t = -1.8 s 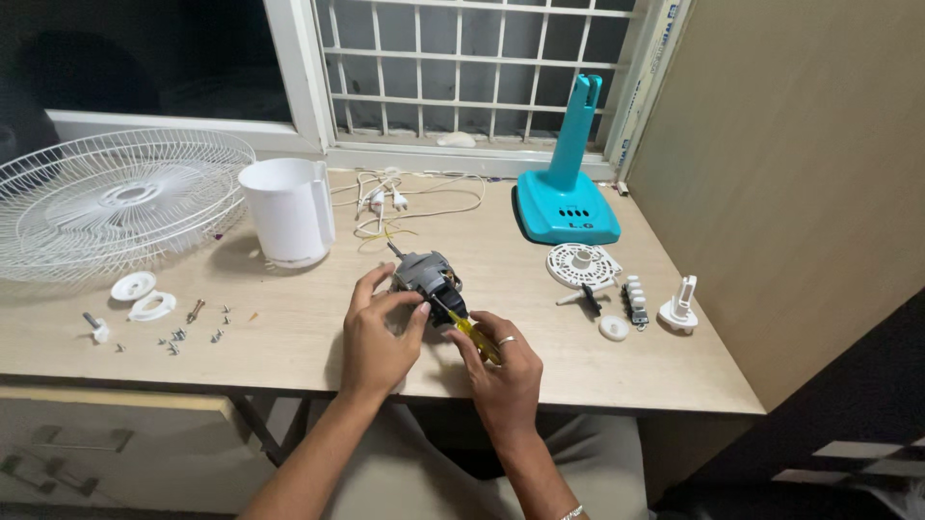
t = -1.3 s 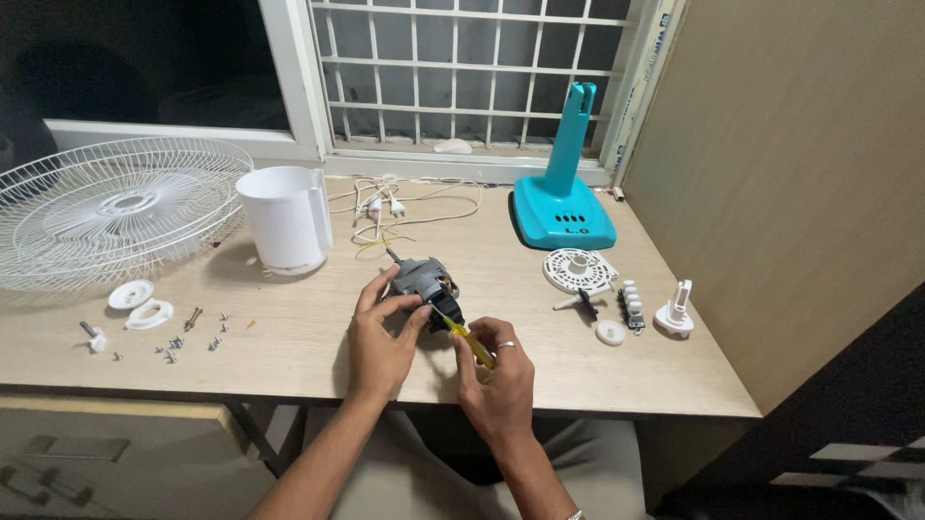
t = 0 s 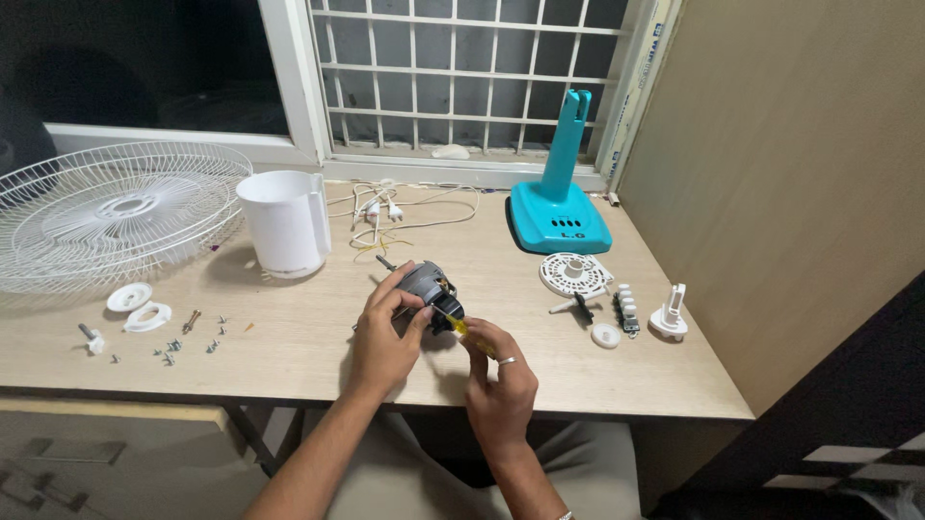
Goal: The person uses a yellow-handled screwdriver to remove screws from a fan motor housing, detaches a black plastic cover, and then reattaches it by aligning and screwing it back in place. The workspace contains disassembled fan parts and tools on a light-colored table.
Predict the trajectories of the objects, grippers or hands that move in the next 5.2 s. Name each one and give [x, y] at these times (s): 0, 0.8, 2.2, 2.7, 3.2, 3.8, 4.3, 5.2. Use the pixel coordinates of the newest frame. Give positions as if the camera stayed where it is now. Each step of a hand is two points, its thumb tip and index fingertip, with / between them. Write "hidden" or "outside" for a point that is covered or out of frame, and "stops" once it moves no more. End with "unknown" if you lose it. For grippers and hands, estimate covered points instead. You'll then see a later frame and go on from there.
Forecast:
right hand: [465, 342]/[472, 324] [471, 342]/[484, 314] [479, 342]/[494, 314] [480, 342]/[494, 314] [485, 343]/[501, 312] [475, 343]/[493, 311] [467, 347]/[476, 322] [495, 348]/[501, 335]

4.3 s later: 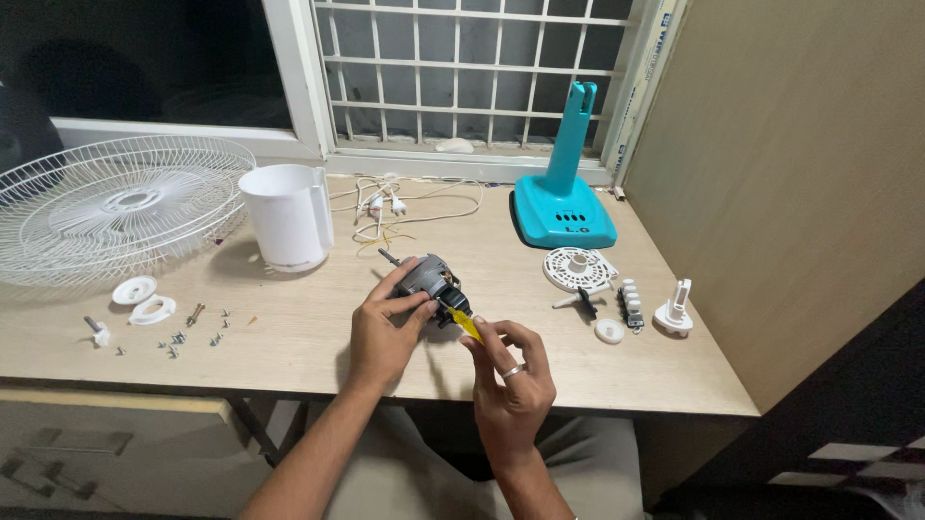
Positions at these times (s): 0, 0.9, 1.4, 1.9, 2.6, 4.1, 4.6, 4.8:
yellow-handled screwdriver: [462, 321] [475, 328] [474, 338] [467, 335] [464, 335] [458, 329] stops
left hand: [434, 307]/[432, 292] [434, 318]/[429, 304] [431, 322]/[428, 307] [431, 322]/[430, 308] [433, 321]/[424, 309] [436, 323]/[438, 311] stops
right hand: [468, 341]/[478, 316] [497, 342]/[504, 330] [481, 353]/[490, 333] [473, 357]/[475, 340] [471, 352]/[474, 332] [465, 349]/[468, 334] [467, 351]/[467, 323] [477, 346]/[475, 330]

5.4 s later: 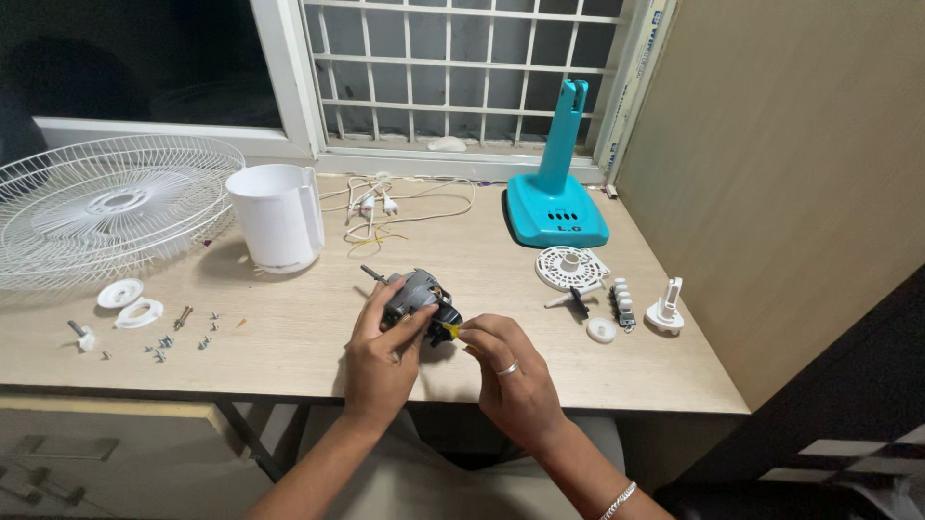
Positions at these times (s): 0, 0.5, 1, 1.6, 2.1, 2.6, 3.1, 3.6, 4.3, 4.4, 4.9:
yellow-handled screwdriver: [451, 331] [499, 297] [468, 316] stops
right hand: [473, 347]/[469, 331] [504, 315]/[517, 314] [478, 329]/[485, 315] stops

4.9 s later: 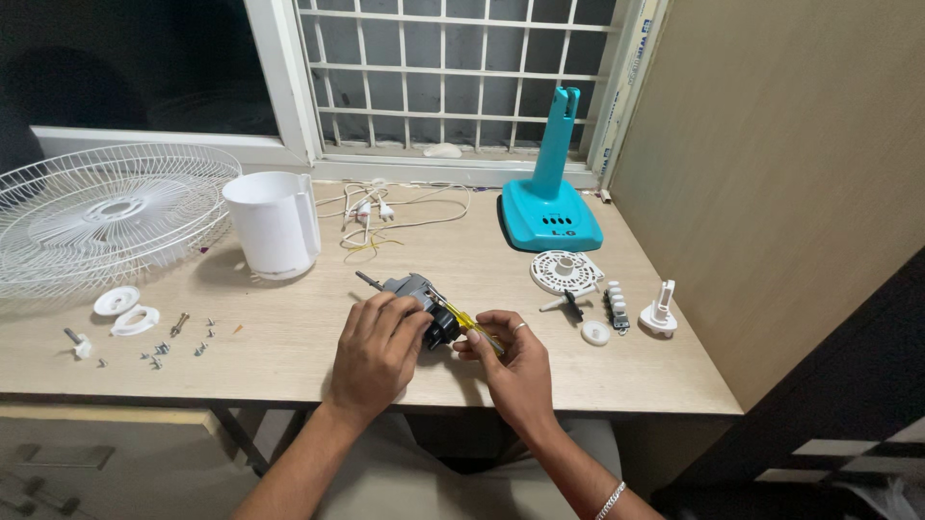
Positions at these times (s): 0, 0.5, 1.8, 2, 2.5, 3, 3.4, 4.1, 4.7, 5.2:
yellow-handled screwdriver: [464, 321] [464, 319] [464, 317] [465, 315] [454, 297] [342, 334] [311, 321] [313, 326] [442, 318] [485, 309]
small metal screw: hidden hidden hidden hidden hidden hidden hidden [165, 387] [194, 359] [194, 359]
left hand: [423, 330]/[424, 312] [421, 331]/[424, 312] [408, 328]/[411, 311] [407, 329]/[408, 312] [399, 337]/[392, 319] [294, 361]/[292, 345] [177, 368]/[169, 361] [187, 366]/[175, 359] [373, 333]/[345, 298] [370, 324]/[373, 294]
right hand: [473, 335]/[476, 320] [473, 333]/[476, 321] [475, 330]/[473, 313] [477, 324]/[471, 308] [465, 306]/[448, 309] [324, 343]/[331, 356] [304, 334]/[312, 352] [307, 338]/[311, 355] [434, 333]/[427, 329] [442, 324]/[467, 319]

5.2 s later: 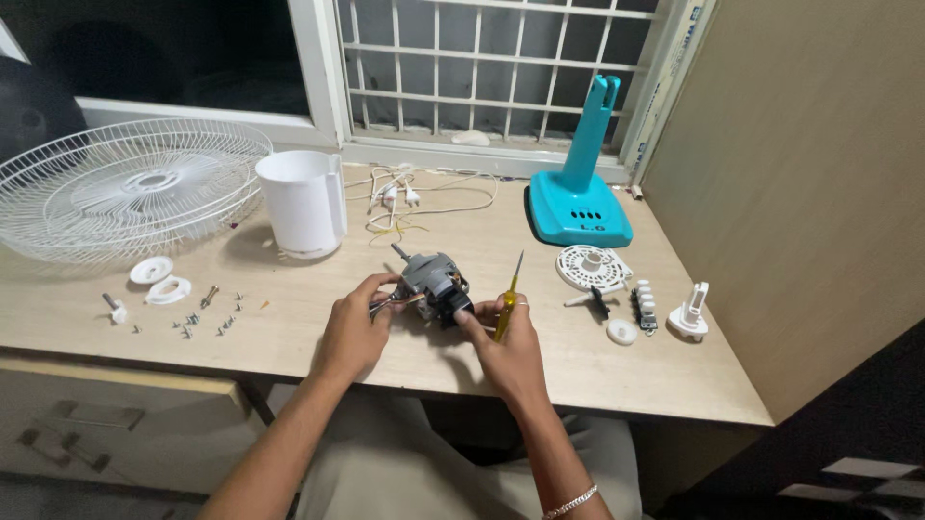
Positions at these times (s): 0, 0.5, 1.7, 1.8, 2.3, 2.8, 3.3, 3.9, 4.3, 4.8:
yellow-handled screwdriver: [509, 299] [513, 296] [501, 302] [501, 301] [504, 307] [473, 332] stops
left hand: [392, 308]/[397, 277] [402, 298]/[396, 284] [444, 260]/[432, 233] [449, 282]/[425, 240] [440, 323]/[418, 257] [444, 320]/[417, 257] [444, 322]/[418, 248] [451, 322]/[418, 256] [444, 321]/[422, 262] [444, 323]/[424, 262]
right hand: [465, 312]/[490, 309] [476, 303]/[496, 309] [475, 307]/[486, 316] [476, 306]/[488, 313] [505, 318]/[492, 313] [483, 335]/[477, 337] [479, 335]/[475, 338] [477, 337]/[472, 333] [474, 338]/[475, 326] [473, 345]/[468, 322]

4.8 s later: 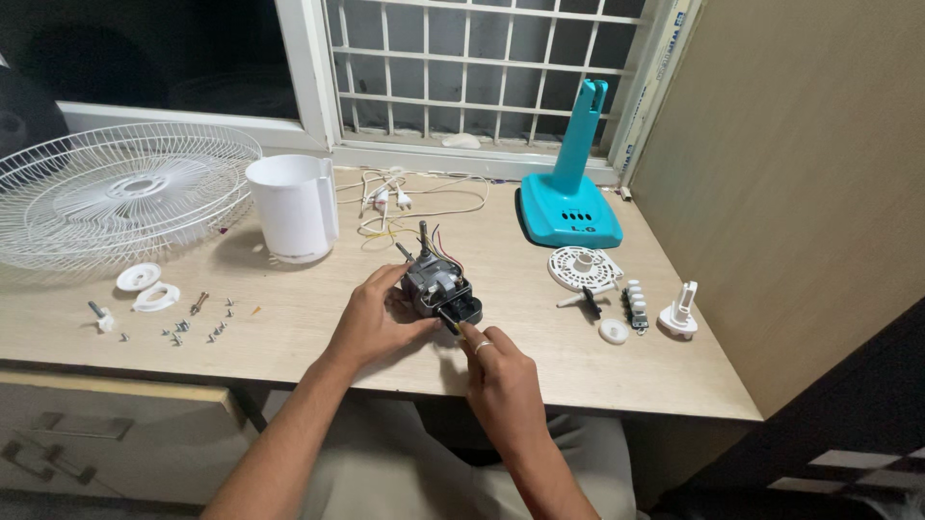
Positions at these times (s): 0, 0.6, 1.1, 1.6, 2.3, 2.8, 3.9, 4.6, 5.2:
left hand: [438, 324]/[417, 264] [440, 324]/[416, 258] [440, 323]/[435, 297] [436, 323]/[428, 302] stops
right hand: [467, 345]/[462, 323] [467, 340]/[465, 325] [462, 345]/[467, 324] [473, 338]/[479, 330] [471, 342]/[475, 332] [481, 330]/[484, 336] [471, 343]/[481, 333] [476, 339]/[481, 337] [462, 352]/[478, 342]

